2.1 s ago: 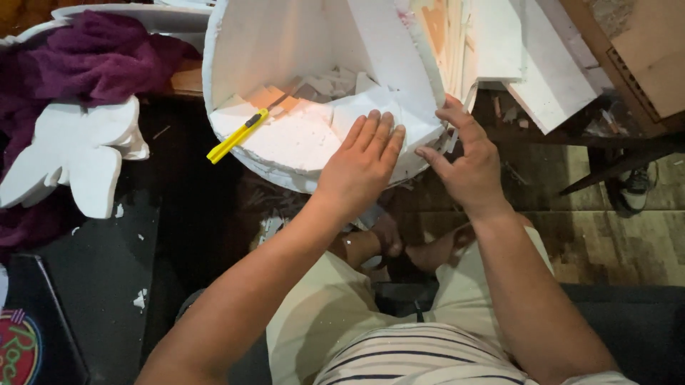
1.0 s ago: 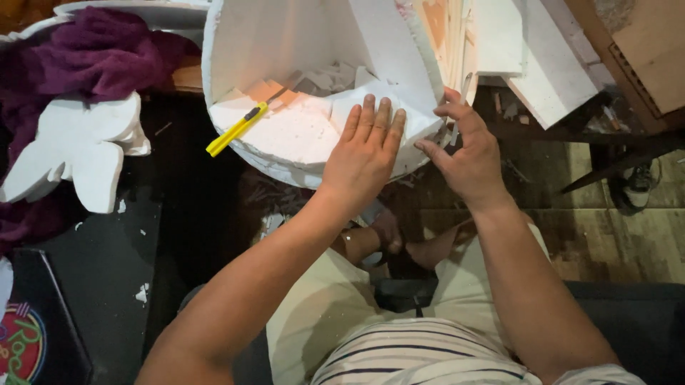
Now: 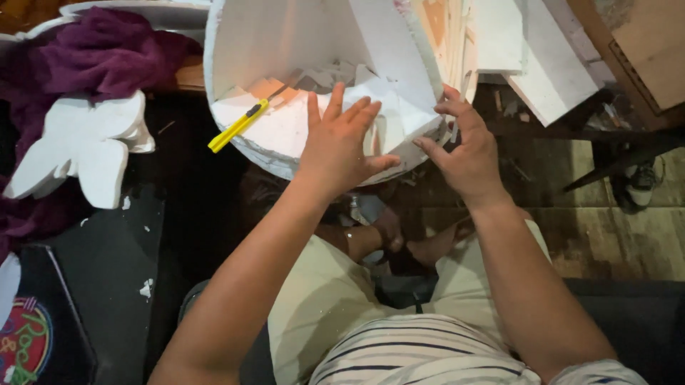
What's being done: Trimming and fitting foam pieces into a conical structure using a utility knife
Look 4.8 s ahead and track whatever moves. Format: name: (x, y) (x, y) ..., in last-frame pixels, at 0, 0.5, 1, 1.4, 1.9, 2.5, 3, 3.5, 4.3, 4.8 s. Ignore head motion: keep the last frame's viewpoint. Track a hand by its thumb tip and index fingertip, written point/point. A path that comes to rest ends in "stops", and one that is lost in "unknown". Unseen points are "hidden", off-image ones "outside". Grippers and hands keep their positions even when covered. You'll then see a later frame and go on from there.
yellow utility knife: (243, 122) (243, 122) (243, 122) (243, 122) (243, 122) (243, 122) (246, 119) (252, 115) (276, 104) (405, 160)
thin wooden stick: hidden hidden hidden hidden (452, 118) (425, 107) (401, 105) (306, 119) (299, 129) (299, 129)
left hand: (398, 165)/(376, 106) (400, 148)/(381, 117) (398, 147)/(383, 116) (372, 132)/(365, 115) (345, 151)/(334, 110) (312, 140)/(305, 127) (245, 136)/(228, 118) (248, 133)/(241, 132) (275, 124)/(263, 132) (336, 151)/(326, 159)
right hand: (413, 139)/(439, 109) (412, 140)/(438, 110) (413, 139)/(439, 109) (447, 117)/(448, 94) (458, 127)/(468, 122) (435, 127)/(438, 119) (415, 135)/(417, 126) (327, 132)/(336, 129) (351, 146)/(351, 150) (402, 167)/(392, 166)

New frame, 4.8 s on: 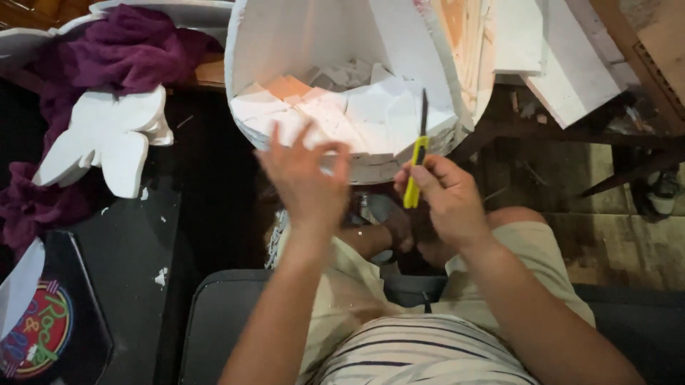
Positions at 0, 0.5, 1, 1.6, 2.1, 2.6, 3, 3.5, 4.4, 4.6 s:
yellow utility knife: (418, 158) (436, 156) (441, 153) (474, 57) (455, 49) (562, 57) (479, 134) (484, 119) (472, 127) (453, 132)
thin wooden stick: (312, 122) (310, 108) (305, 107) (304, 108) (303, 117) stops
triangular white foam piece: hidden hidden hidden hidden hidden (511, 74) (437, 179) (417, 176) (381, 147) (381, 148)
left hand: (350, 148)/(339, 155) (311, 121)/(304, 129) (308, 119)/(295, 129) (294, 120)/(294, 125) (288, 128)/(282, 126) (386, 137)/(377, 115) (436, 189)/(433, 179) (406, 189)/(403, 194) (382, 163)/(387, 178) (380, 166)/(383, 180)
right hand: (415, 165)/(405, 164) (436, 167)/(434, 159) (437, 165)/(439, 157) (461, 74)/(462, 63) (444, 61)/(445, 45) (528, 66)/(541, 63) (444, 153)/(449, 141) (457, 122)/(460, 129) (443, 130)/(449, 147) (429, 136)/(434, 148)

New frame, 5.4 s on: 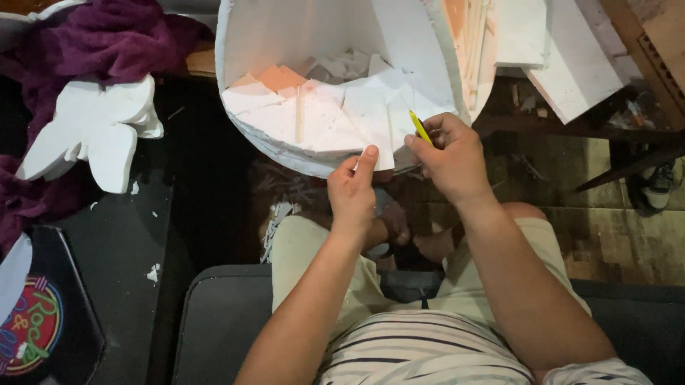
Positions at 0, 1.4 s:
yellow utility knife: (421, 129) (394, 140)
left hand: (372, 151)/(375, 177) (356, 141)/(362, 161)
right hand: (409, 138)/(417, 132) (384, 157)/(379, 137)

